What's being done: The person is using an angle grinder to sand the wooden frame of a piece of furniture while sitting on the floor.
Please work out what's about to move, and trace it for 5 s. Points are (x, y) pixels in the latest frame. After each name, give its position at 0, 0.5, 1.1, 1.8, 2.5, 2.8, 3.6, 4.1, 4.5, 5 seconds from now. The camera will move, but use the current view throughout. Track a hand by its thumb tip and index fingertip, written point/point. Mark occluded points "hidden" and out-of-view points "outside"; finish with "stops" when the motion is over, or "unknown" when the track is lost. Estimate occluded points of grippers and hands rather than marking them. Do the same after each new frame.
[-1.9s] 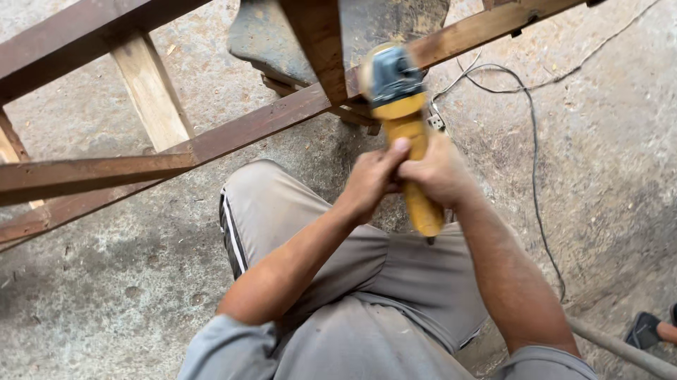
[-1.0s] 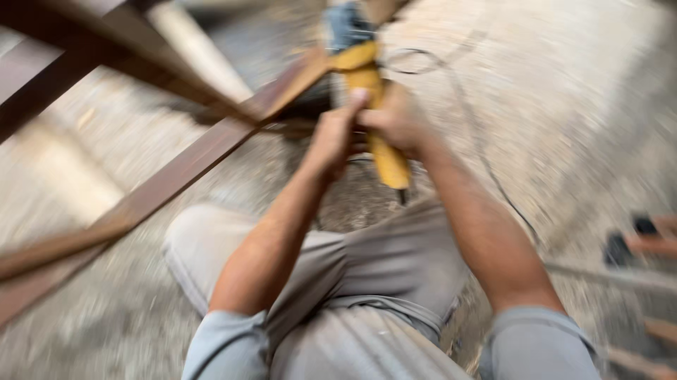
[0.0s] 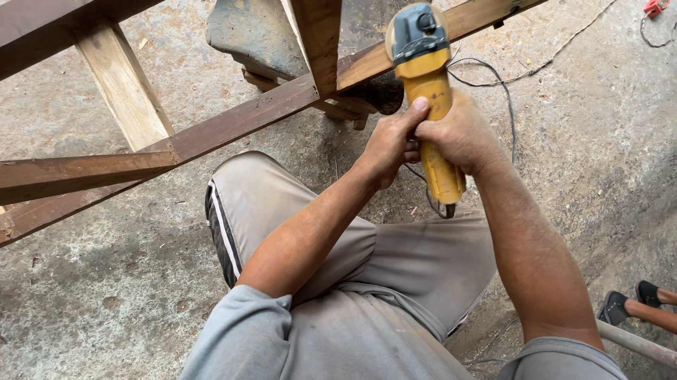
yellow angle grinder: (431, 106) (398, 119) (408, 110) (402, 109) (413, 93) (464, 72) (387, 110) (399, 128) (447, 96) (548, 35)
left hand: (419, 102)/(435, 124) (391, 120)/(408, 142) (394, 107)/(415, 129) (394, 104)/(411, 128) (401, 95)/(419, 115) (457, 71)/(466, 99) (376, 108)/(394, 133) (390, 133)/(407, 156) (438, 98)/(447, 121) (550, 25)/(527, 60)
right hand: (418, 127)/(421, 109) (396, 144)/(392, 125) (399, 134)/(399, 113) (398, 132)/(395, 116) (402, 120)/(402, 98) (453, 99)/(451, 88) (381, 135)/(374, 117) (395, 155)/(388, 138) (438, 123)/(433, 107) (528, 58)/(519, 57)

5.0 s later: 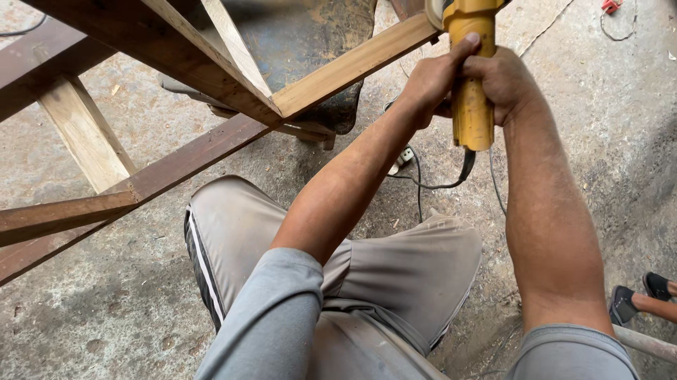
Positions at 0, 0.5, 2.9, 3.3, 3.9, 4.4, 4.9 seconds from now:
yellow angle grinder: (472, 51) (408, 74) (440, 174) (444, 175) (455, 179) (427, 161) (402, 147)
left hand: (468, 42)/(463, 74) (369, 131)/(371, 133) (302, 88)/(300, 60) (323, 89)/(340, 54) (321, 107)/(314, 67) (321, 128)/(315, 78) (302, 119)/(318, 76)
right hand: (454, 74)/(450, 72) (394, 96)/(400, 89) (445, 168)/(427, 161) (448, 173)/(431, 166) (464, 173)/(446, 161) (432, 154)/(410, 151) (409, 137)/(388, 131)

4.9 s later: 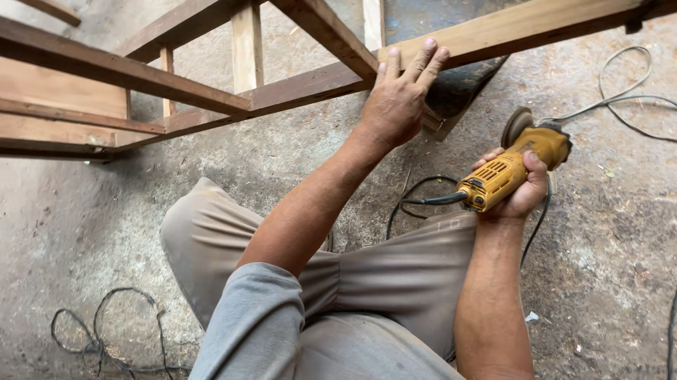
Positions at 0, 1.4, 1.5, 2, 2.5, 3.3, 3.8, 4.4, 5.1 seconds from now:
yellow angle grinder: (515, 165) (507, 167) (512, 169) (473, 205) (277, 217) (258, 159) (249, 148) (248, 147) (265, 153)
left hand: (406, 91)/(441, 47) (334, 132)/(319, 85) (336, 139)/(323, 88) (324, 142)/(318, 93) (214, 289)/(233, 273) (234, 241)/(234, 217) (231, 151)/(269, 158) (237, 148)/(272, 166) (253, 151)/(283, 172)
right hand: (528, 155)/(508, 140) (518, 152)/(498, 146) (524, 158)/(511, 146) (482, 205)/(471, 194) (257, 234)/(288, 209) (240, 179)/(258, 169) (224, 168)/(245, 151) (230, 168)/(243, 150) (247, 171)/(260, 154)

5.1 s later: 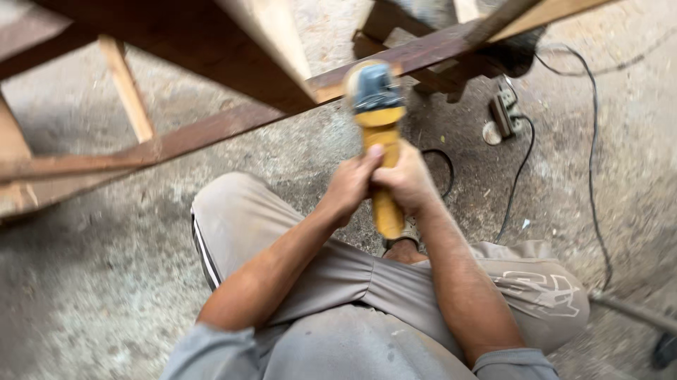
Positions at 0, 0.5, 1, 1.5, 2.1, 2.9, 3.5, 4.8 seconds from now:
yellow angle grinder: (381, 145) (409, 125) (426, 118) (432, 104) (417, 115) (382, 122) (361, 125) (405, 106)
left hand: (374, 146)/(389, 162) (403, 123)/(406, 147) (423, 109)/(412, 147) (428, 99)/(419, 137) (409, 113)/(417, 144) (370, 123)/(394, 139) (356, 130)/(379, 146) (400, 99)/(398, 134)
right hand: (376, 169)/(372, 147) (399, 145)/(394, 131) (414, 139)/(404, 137) (422, 120)/(411, 116) (405, 138)/(405, 124) (369, 146)/(375, 123) (354, 152)/(353, 134) (393, 125)/(388, 109)

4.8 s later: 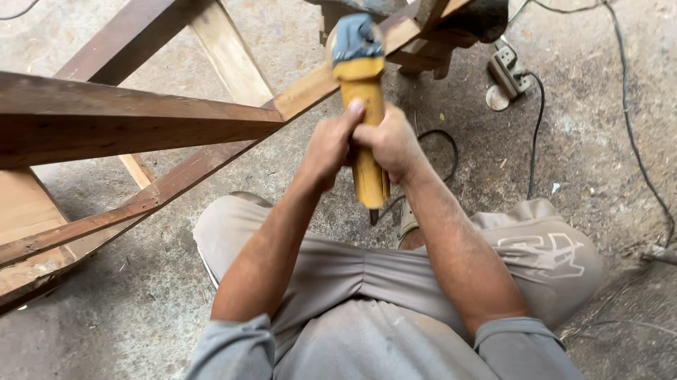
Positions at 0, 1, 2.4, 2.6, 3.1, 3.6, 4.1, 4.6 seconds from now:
yellow angle grinder: (364, 108) (375, 46) (349, 100) (345, 118) (366, 123) (382, 110) (388, 100) (368, 117)
left hand: (355, 102)/(368, 136) (371, 35)/(371, 75) (339, 93)/(347, 113) (333, 114)/(348, 132) (355, 124)/(369, 145) (378, 101)/(384, 137) (381, 97)/(394, 130) (362, 115)/(380, 146)
right hand: (353, 131)/(348, 114) (357, 66)/(355, 58) (334, 116)/(335, 102) (334, 141)/(336, 117) (355, 151)/(354, 130) (370, 134)/(362, 119) (371, 118)/(365, 111) (356, 143)/(357, 126)

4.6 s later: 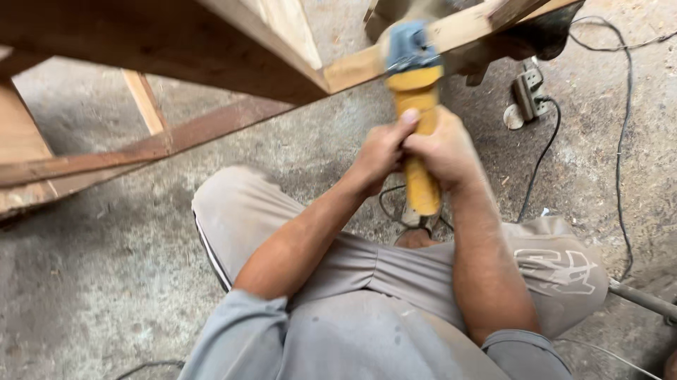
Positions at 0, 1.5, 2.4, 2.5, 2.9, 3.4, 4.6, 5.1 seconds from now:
yellow angle grinder: (417, 114) (399, 123) (419, 136) (423, 144) (408, 146) (436, 196) (341, 185) (317, 211)
left hand: (410, 111)/(416, 146) (394, 123)/(410, 145) (420, 255)/(399, 190) (427, 248)/(436, 203) (357, 227)/(334, 175) (234, 66)/(49, 46) (206, 38)/(196, 31) (245, 33)/outside
right hand: (405, 138)/(406, 121) (392, 145)/(388, 129) (402, 160)/(399, 145) (416, 157)/(405, 148) (399, 160)/(392, 147) (420, 202)/(412, 192) (331, 173)/(323, 183) (304, 204)/(295, 206)

